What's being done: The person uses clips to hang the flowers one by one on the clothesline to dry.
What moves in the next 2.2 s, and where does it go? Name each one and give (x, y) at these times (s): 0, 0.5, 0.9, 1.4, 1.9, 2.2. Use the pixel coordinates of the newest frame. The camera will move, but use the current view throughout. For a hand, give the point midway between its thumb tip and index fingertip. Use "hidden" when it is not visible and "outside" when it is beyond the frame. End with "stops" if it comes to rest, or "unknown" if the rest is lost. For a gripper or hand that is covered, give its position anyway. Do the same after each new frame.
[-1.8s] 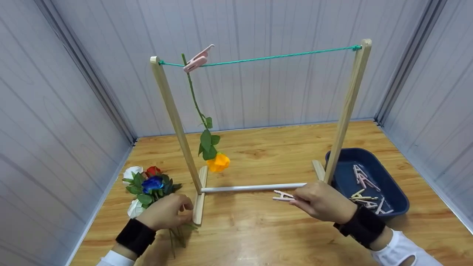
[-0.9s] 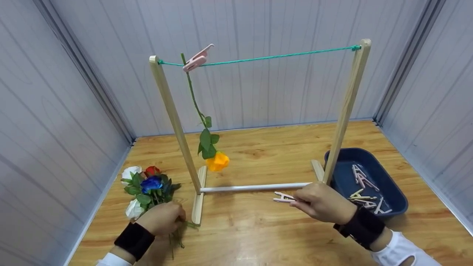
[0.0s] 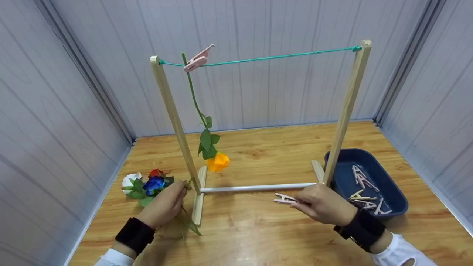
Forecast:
white rose with green stem: (160, 202) (178, 198) (170, 194) (164, 188) (161, 176) (165, 171)
left hand: (186, 189) (173, 170) (153, 162) (134, 159) (124, 149) (129, 140)

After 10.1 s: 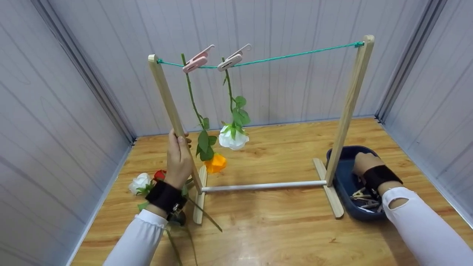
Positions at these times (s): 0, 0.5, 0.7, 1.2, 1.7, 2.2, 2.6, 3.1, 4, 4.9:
pale pink clothespin: (356, 166) (354, 162) (353, 159) (355, 151) (358, 143) (336, 147) (313, 155) (286, 171) (273, 184) (271, 180)
left hand: (181, 131) (181, 132) (181, 132) (182, 131) (182, 131) (179, 129) (181, 133) (248, 171) (267, 181) (260, 180)
right hand: (355, 170) (353, 167) (353, 163) (351, 151) (353, 140) (331, 147) (309, 156) (286, 170) (271, 182) (274, 178)

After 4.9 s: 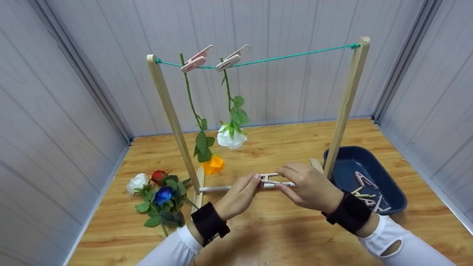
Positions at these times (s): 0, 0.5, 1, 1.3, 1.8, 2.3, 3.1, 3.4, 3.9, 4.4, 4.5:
red rose with dark stem: (171, 184) (171, 184) (171, 184) (171, 184) (172, 185) (171, 186) (173, 183) (166, 182) (183, 182) (201, 182) (208, 182)
pale pink clothespin: (270, 179) (276, 179) (279, 181) (279, 184) (280, 184) (281, 185) (284, 184) (285, 183) (287, 172) (291, 153) (291, 146)
left hand: (258, 181) (245, 189) (213, 198) (208, 211) (207, 218) (206, 207) (206, 189) (197, 179) (188, 157) (200, 141) (204, 139)
right hand: (273, 178) (281, 183) (283, 184) (283, 187) (284, 188) (286, 188) (289, 187) (291, 186) (292, 175) (296, 157) (297, 152)

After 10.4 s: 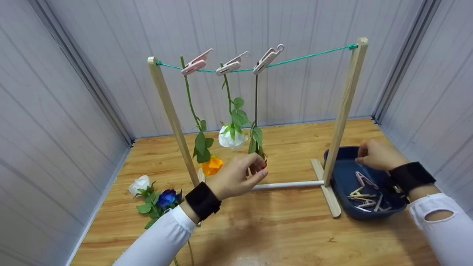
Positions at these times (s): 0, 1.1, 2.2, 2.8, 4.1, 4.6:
pink clothespin: (364, 180) hidden (341, 161) (289, 188) (276, 191) (280, 190)

